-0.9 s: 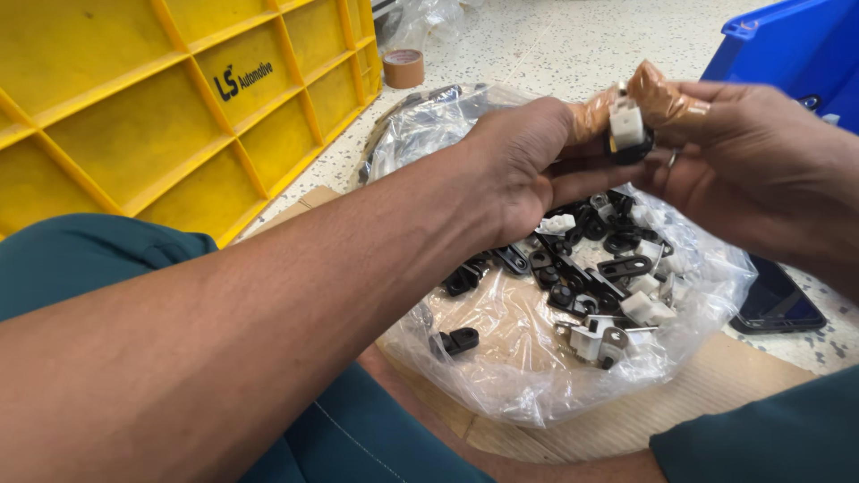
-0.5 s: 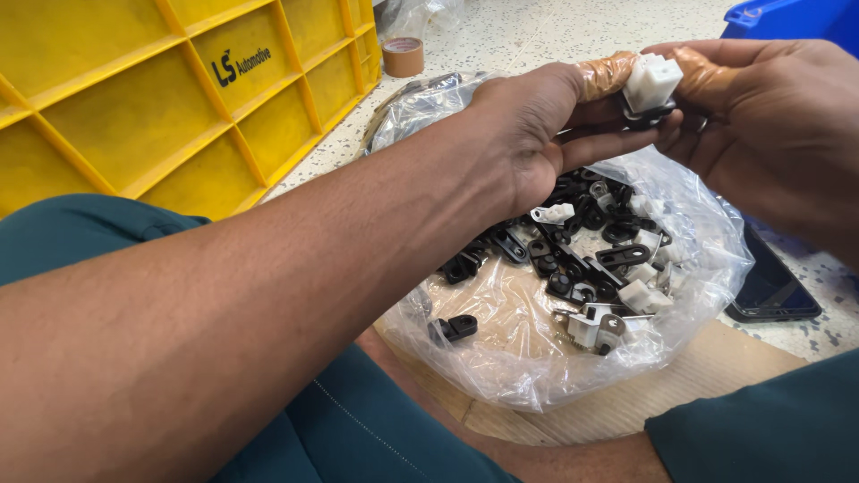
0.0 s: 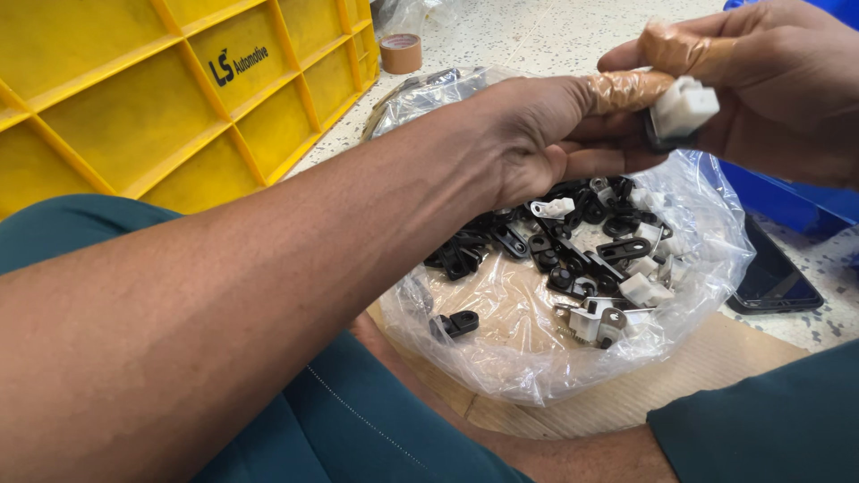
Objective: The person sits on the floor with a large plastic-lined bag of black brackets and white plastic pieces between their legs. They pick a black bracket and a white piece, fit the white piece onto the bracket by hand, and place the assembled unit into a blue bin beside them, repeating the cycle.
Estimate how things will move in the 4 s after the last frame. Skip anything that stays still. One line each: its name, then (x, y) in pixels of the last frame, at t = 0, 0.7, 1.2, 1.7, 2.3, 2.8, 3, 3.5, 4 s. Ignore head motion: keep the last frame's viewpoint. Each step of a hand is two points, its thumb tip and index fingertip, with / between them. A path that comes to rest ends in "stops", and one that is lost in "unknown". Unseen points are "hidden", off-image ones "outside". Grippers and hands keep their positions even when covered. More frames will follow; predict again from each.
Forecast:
white plastic switch piece with metal tab: (685, 107) (598, 83) (601, 71) (623, 77) (626, 68) (594, 68) (589, 77) hidden hidden
black bracket: (663, 137) (646, 126) (634, 118) (657, 114) (661, 109) (632, 117) (627, 109) hidden hidden
left hand: (653, 76)/(655, 94) (633, 88)/(624, 103) (621, 95)/(634, 108) (628, 100)/(642, 112) (620, 91)/(631, 102) (594, 99)/(616, 112) (605, 106)/(618, 115) (526, 196)/(532, 180) (556, 289)/(570, 280)
right hand: (673, 29)/(622, 68) (655, 78)/(623, 90) (655, 78)/(633, 86) (657, 65)/(627, 72) (666, 58)/(627, 56) (655, 82)/(626, 99) (666, 78)/(619, 99) (639, 162)/(622, 159) (579, 346)/(574, 306)

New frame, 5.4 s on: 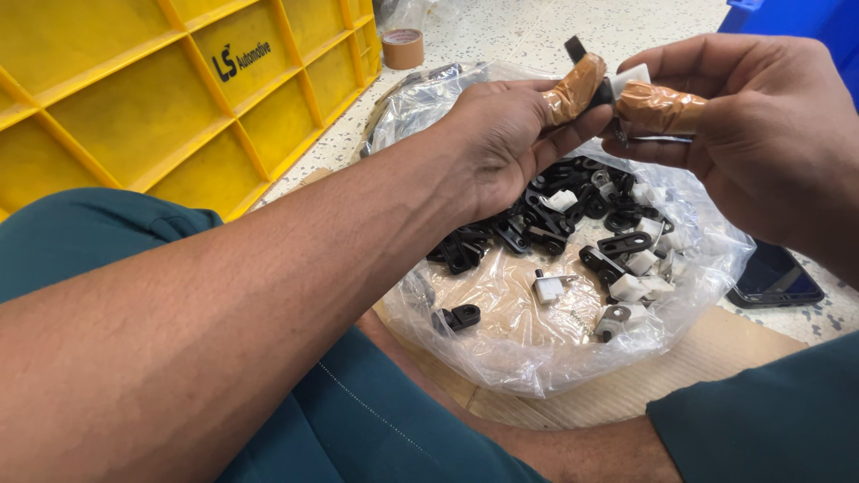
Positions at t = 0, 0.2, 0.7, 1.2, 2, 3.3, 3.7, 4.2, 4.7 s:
white plastic switch piece with metal tab: (628, 85) (633, 98) (630, 65) (613, 45) (606, 104) (667, 116) (646, 111) (572, 89) (610, 87)
black bracket: (588, 70) (626, 47) (613, 99) (603, 100) (612, 131) (645, 146) (631, 141) (611, 114) (636, 118)
left hand: (580, 88)/(599, 83) (598, 86)/(596, 61) (587, 84)/(610, 104) (577, 92)/(593, 65) (602, 91)/(624, 101) (648, 90)/(654, 110) (628, 80)/(628, 110) (603, 105)/(601, 107) (615, 95)/(627, 109)
right hand: (643, 91)/(628, 79) (649, 86)/(614, 88) (642, 80)/(632, 59) (643, 76)/(628, 75) (638, 66)/(608, 88) (651, 36)/(603, 69) (642, 56)/(603, 93) (642, 71)/(601, 103) (644, 78)/(622, 86)

